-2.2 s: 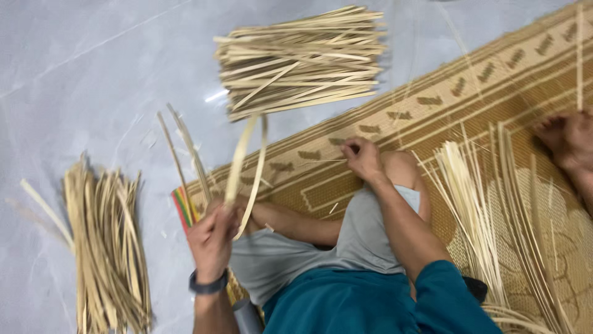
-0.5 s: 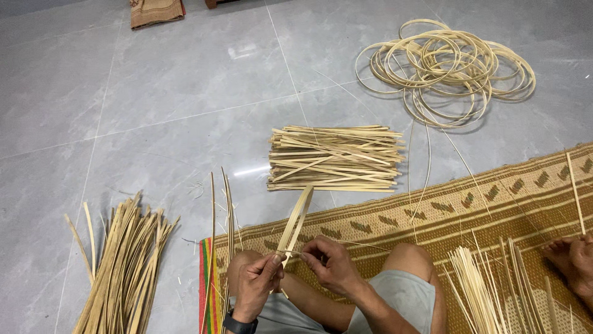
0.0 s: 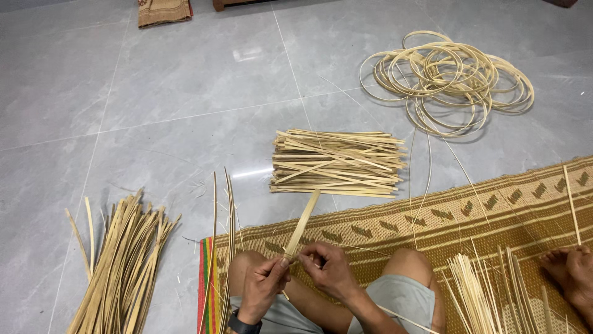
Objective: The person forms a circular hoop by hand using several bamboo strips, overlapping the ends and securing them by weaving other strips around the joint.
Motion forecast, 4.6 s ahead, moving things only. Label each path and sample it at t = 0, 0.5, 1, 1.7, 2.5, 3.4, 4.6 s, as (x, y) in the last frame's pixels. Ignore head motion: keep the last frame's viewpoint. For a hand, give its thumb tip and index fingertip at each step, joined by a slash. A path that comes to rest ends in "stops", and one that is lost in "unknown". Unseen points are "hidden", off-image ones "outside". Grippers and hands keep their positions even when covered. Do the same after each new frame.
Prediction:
pale bamboo hoop: (300, 232) (302, 234) (303, 235) (302, 236) (311, 214) (313, 234) (319, 241)
thin bamboo binding strip: (371, 302) (371, 304) (373, 306) (373, 307) (370, 299) (349, 262) hidden
left hand: (284, 262)/(294, 259) (288, 265)/(298, 264) (289, 266)/(299, 263) (289, 268)/(299, 265) (299, 251)/(307, 249) (304, 258)/(310, 257) (294, 260)/(300, 266)
right hand: (301, 258)/(303, 258) (299, 259)/(302, 257) (299, 260)/(302, 259) (299, 263)/(303, 261) (312, 252)/(314, 251) (317, 245)/(315, 238) (324, 243)/(319, 244)

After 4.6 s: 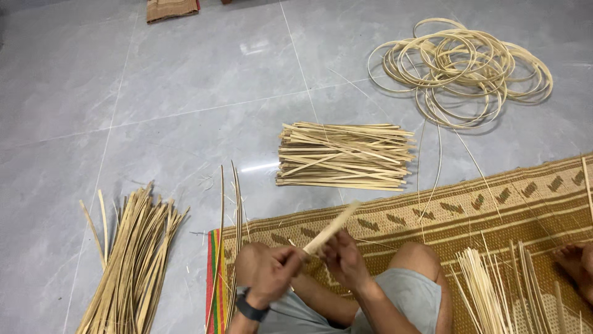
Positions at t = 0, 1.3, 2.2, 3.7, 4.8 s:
pale bamboo hoop: (326, 234) (298, 223) (289, 226) (298, 234) (290, 263)
thin bamboo binding strip: hidden (226, 246) (220, 250) (286, 244) hidden
left hand: (300, 252)/(307, 258) (299, 256)/(303, 256) (297, 253)/(303, 243) (269, 249)/(265, 238) (278, 253)/(282, 253)
right hand: (331, 235)/(326, 237) (292, 255)/(282, 252) (304, 251)/(308, 243) (269, 249)/(263, 248) (288, 259)/(291, 250)

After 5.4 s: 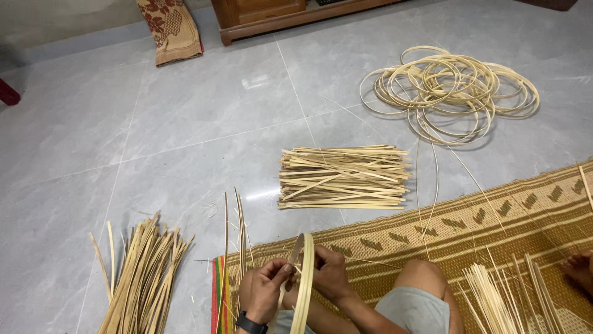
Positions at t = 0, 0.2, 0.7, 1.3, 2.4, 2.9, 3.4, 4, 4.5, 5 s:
pale bamboo hoop: (302, 283) (287, 285) (307, 275) (315, 253) (186, 228) (341, 294) (346, 296) (344, 281) (341, 255) (337, 224)
thin bamboo binding strip: (298, 270) (234, 247) (235, 241) (308, 287) (447, 237) (340, 224) (347, 227) (372, 243) (381, 214) (383, 239)
left hand: (291, 267)/(293, 264) (289, 270)/(294, 266) (284, 252)/(285, 258) (281, 251)/(281, 240) (259, 266)/(257, 262) (290, 257)/(296, 253) (290, 227)/(290, 262) (281, 235)/(282, 254) (270, 220)/(270, 239) (255, 212)/(264, 227)
right hand: (295, 265)/(304, 263) (294, 267)/(299, 267) (316, 263)/(313, 261) (314, 250)/(315, 247) (457, 228)/(441, 227) (299, 264)/(313, 248) (295, 258)/(312, 258) (350, 220)/(369, 233) (378, 211)/(373, 228) (395, 202)/(376, 212)

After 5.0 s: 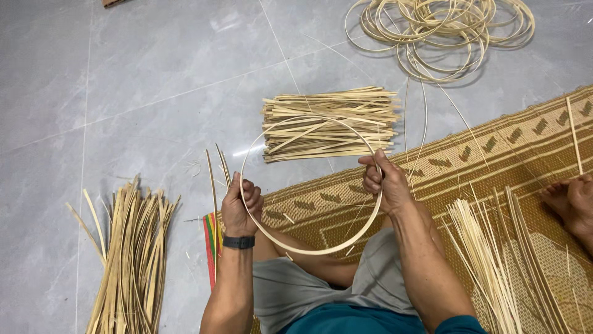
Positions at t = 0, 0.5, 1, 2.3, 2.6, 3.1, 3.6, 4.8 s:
pale bamboo hoop: (311, 185) (467, 53) stops
thin bamboo binding strip: (369, 190) (411, 171) (377, 230) hidden (419, 187) (356, 227) (352, 228) (345, 232)
wide tan bamboo strip: (216, 218) (216, 218) (237, 254) (400, 245) (329, 260) (375, 275) (373, 281) (310, 280)
left hand: (233, 174)/(245, 189) (228, 228)/(224, 228) (244, 261)/(235, 263) (150, 251)/(157, 252) (156, 237)/(163, 240) (267, 233)/(250, 240) (280, 233)/(261, 240) (300, 237)/(300, 251)
right hand: (380, 151)/(361, 163) (444, 136)/(431, 137) (391, 191)/(382, 193) (548, 183)/(553, 177) (461, 169)/(462, 164) (355, 229)/(329, 224) (353, 229)/(330, 218) (326, 253)/(291, 254)

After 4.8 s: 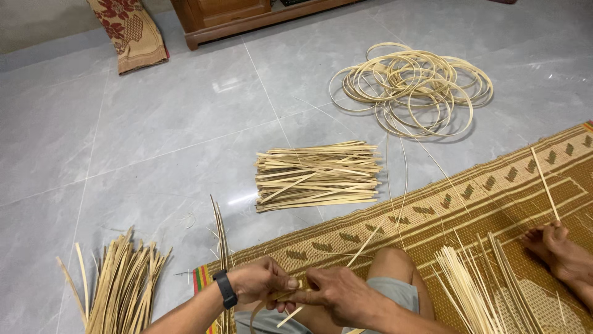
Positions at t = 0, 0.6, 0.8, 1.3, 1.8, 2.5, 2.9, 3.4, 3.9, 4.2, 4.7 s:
thin bamboo binding strip: (338, 276) (348, 282) (348, 282) (359, 256) (374, 228) (344, 236) (339, 238) (338, 239) (343, 249) (333, 246) (320, 269)
wide tan bamboo strip: (301, 320) (296, 322) (296, 323) (319, 294) (331, 275) (304, 186) (303, 188) (304, 211) (335, 217) (328, 214) (276, 233)
left hand: (294, 281)/(294, 296) (300, 302)/(295, 312) (299, 305)/(297, 317) (292, 278)/(298, 290) (284, 272)/(291, 283) (288, 232)/(298, 231) (289, 238)/(301, 229) (270, 222)/(284, 223) (265, 222)/(276, 225) (268, 226)/(282, 230) (274, 266)/(279, 273)
right hand: (320, 297)/(286, 299) (319, 304)/(308, 303) (318, 305)/(303, 304) (332, 265)/(346, 261) (368, 228)/(365, 235) (337, 236)/(337, 236) (329, 233)/(327, 231) (321, 235)/(320, 234) (318, 239)/(317, 239) (317, 239)/(315, 237) (294, 266)/(294, 267)

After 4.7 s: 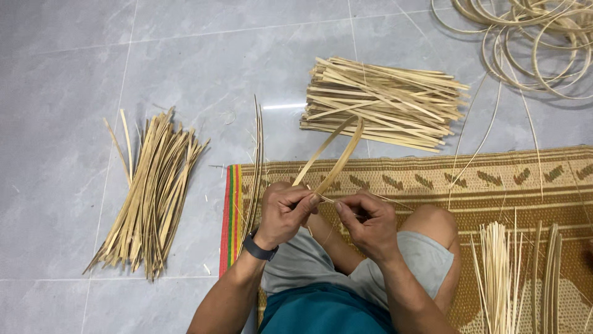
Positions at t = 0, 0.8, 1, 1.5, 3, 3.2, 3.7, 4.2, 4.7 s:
thin bamboo binding strip: (366, 217) (313, 193) (269, 157) (388, 203) (267, 175) (331, 225) (333, 200) stops
wide tan bamboo strip: (326, 162) (338, 183) (334, 179) (341, 189) (320, 174) (337, 180) (371, 187) (358, 165) (313, 164)
left hand: (316, 197)/(319, 205) (326, 210)/(322, 215) (322, 209)/(328, 211) (319, 216)/(323, 221) (330, 205)/(336, 201) (332, 201)/(337, 197) (346, 228)/(350, 225) (318, 194)/(324, 193) (325, 206)/(330, 206)
right hand: (338, 205)/(338, 205) (350, 198)/(355, 189) (319, 196)/(320, 187) (328, 197)/(328, 199) (335, 211)/(336, 197) (335, 225)/(334, 223) (337, 200)/(335, 192) (349, 205)/(343, 210) (334, 207)/(332, 195)

